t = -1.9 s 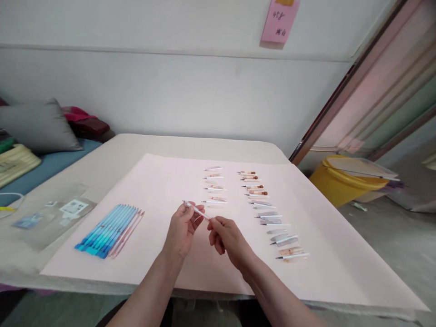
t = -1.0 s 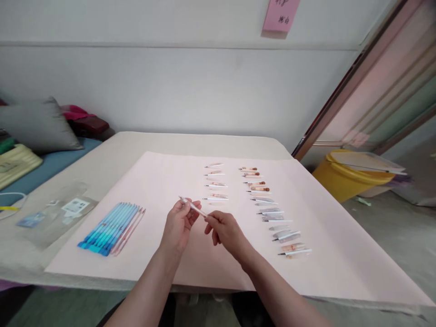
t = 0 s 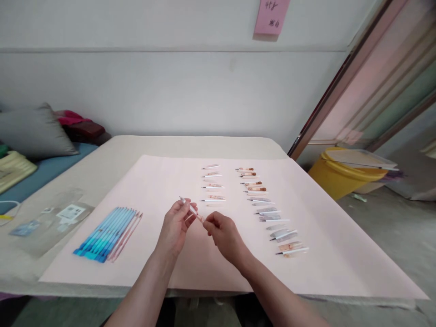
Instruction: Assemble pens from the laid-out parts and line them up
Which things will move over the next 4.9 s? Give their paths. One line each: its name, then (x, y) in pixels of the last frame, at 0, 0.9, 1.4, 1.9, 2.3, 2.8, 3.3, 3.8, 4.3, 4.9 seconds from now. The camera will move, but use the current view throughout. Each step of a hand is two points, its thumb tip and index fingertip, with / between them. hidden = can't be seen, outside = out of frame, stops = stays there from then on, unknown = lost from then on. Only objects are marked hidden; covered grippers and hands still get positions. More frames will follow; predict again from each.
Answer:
pink patterned pen: (196, 214) (181, 226) (123, 242) (120, 247) (119, 251) (126, 241) stops
translucent pen tip section: (214, 208) (214, 208) (214, 208) (214, 208) (214, 208) (214, 208) (213, 206) (198, 216) (194, 219) (187, 214)
left hand: (188, 203)/(189, 203) (188, 209)/(184, 206) (157, 219)/(161, 216) (148, 217)/(153, 213) (144, 217)/(148, 215) (167, 211)/(170, 209) (207, 227)/(203, 223) (200, 219)/(199, 220) (192, 216)/(189, 216) (184, 213)/(182, 213)
right hand: (206, 223)/(208, 229) (200, 229)/(200, 229) (207, 224)/(206, 224) (212, 220)/(211, 220) (213, 219)/(212, 220) (225, 209)/(223, 211) (222, 213)/(219, 211) (208, 219)/(207, 222) (215, 213)/(211, 202) (217, 211)/(213, 205)

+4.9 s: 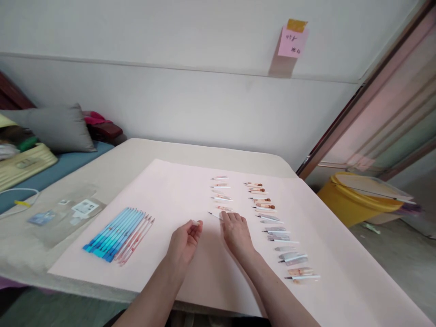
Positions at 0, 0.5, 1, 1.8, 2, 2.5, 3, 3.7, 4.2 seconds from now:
translucent pen tip section: (196, 223) (189, 219) (187, 216) (201, 219) (202, 220) (199, 223) (192, 221) (178, 216) (191, 218)
white pen refill: (218, 217) (207, 222) (207, 228) (210, 226) (211, 228) (208, 231) (203, 226) (190, 220) (201, 224)
pink patterned pen barrel: (224, 208) (224, 208) (224, 208) (224, 208) (224, 208) (224, 208) (222, 210) (208, 228) (211, 230)
left hand: (194, 222)/(192, 221) (189, 218)/(187, 216) (189, 213)/(187, 214) (207, 220)/(206, 221) (209, 222)/(210, 223) (206, 223)/(205, 226) (198, 220)/(196, 221) (184, 214)/(182, 215) (197, 217)/(198, 220)
right hand: (226, 224)/(222, 217) (222, 229)/(220, 231) (226, 238)/(221, 240) (223, 236)/(219, 240) (223, 236)/(218, 239) (214, 236)/(217, 239) (227, 219)/(225, 213) (222, 234)/(218, 234) (223, 237)/(218, 240)

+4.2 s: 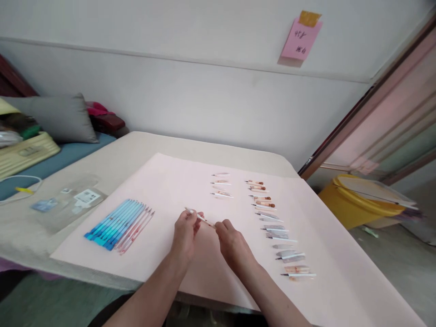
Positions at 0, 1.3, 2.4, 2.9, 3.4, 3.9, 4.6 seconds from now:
left hand: (197, 211)/(198, 214) (199, 208)/(202, 209) (195, 207)/(194, 202) (194, 206)/(193, 202) (195, 206)/(192, 202) (196, 207)/(192, 201) (196, 206)/(192, 195)
right hand: (222, 232)/(217, 234) (213, 229)/(210, 233) (209, 230)/(207, 236) (209, 230)/(207, 236) (210, 230)/(208, 235) (209, 230)/(208, 236) (213, 229)/(208, 234)

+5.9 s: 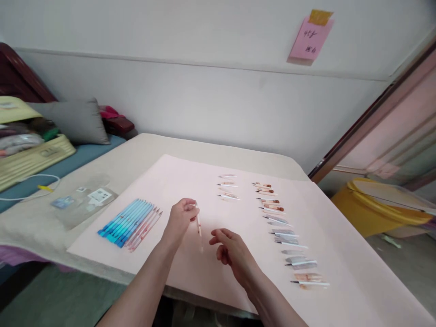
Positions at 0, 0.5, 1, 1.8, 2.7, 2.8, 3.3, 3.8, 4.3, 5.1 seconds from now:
translucent pen tip section: (197, 209) hidden hidden hidden (162, 215) stops
pink patterned pen barrel: (200, 235) (149, 237) (146, 242) (146, 242) (145, 238) stops
translucent pen tip section: (228, 200) (228, 200) (228, 200) (228, 200) (228, 200) (228, 200) (228, 200) (225, 199) (226, 204) (204, 218)
left hand: (200, 208)/(197, 203) (171, 216)/(175, 215) (171, 216)/(176, 212) (175, 220)/(180, 216) (204, 223)/(205, 222) (219, 228)/(219, 225) (219, 230)/(218, 226) (216, 227)/(214, 222) (220, 224)/(218, 225) (208, 217)/(205, 217)
right hand: (217, 229)/(212, 235) (218, 231)/(215, 232) (224, 228)/(220, 231) (221, 229)/(217, 233) (228, 226)/(225, 229) (230, 224)/(227, 227) (233, 214)/(230, 203) (232, 207)/(231, 195) (232, 207)/(230, 206) (227, 209)/(229, 197)

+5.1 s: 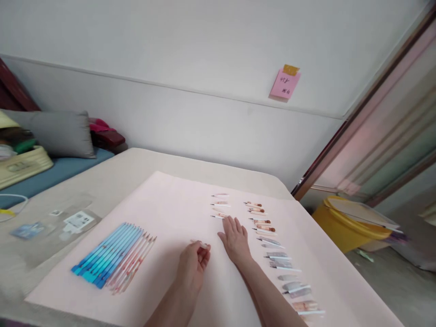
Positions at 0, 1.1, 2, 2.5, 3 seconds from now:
translucent pen tip section: (199, 243) (194, 236) (198, 237) (200, 236) (205, 240)
white pen refill: (221, 217) (215, 241) (215, 245) stops
left hand: (204, 242)/(201, 242) (196, 234)/(195, 233) (202, 234)/(200, 236) (200, 233)/(199, 234) (213, 239)/(212, 242)
right hand: (222, 232)/(224, 218) (231, 246)/(229, 249) (230, 249)/(228, 253) (229, 249)/(226, 254) (224, 246)/(223, 253)

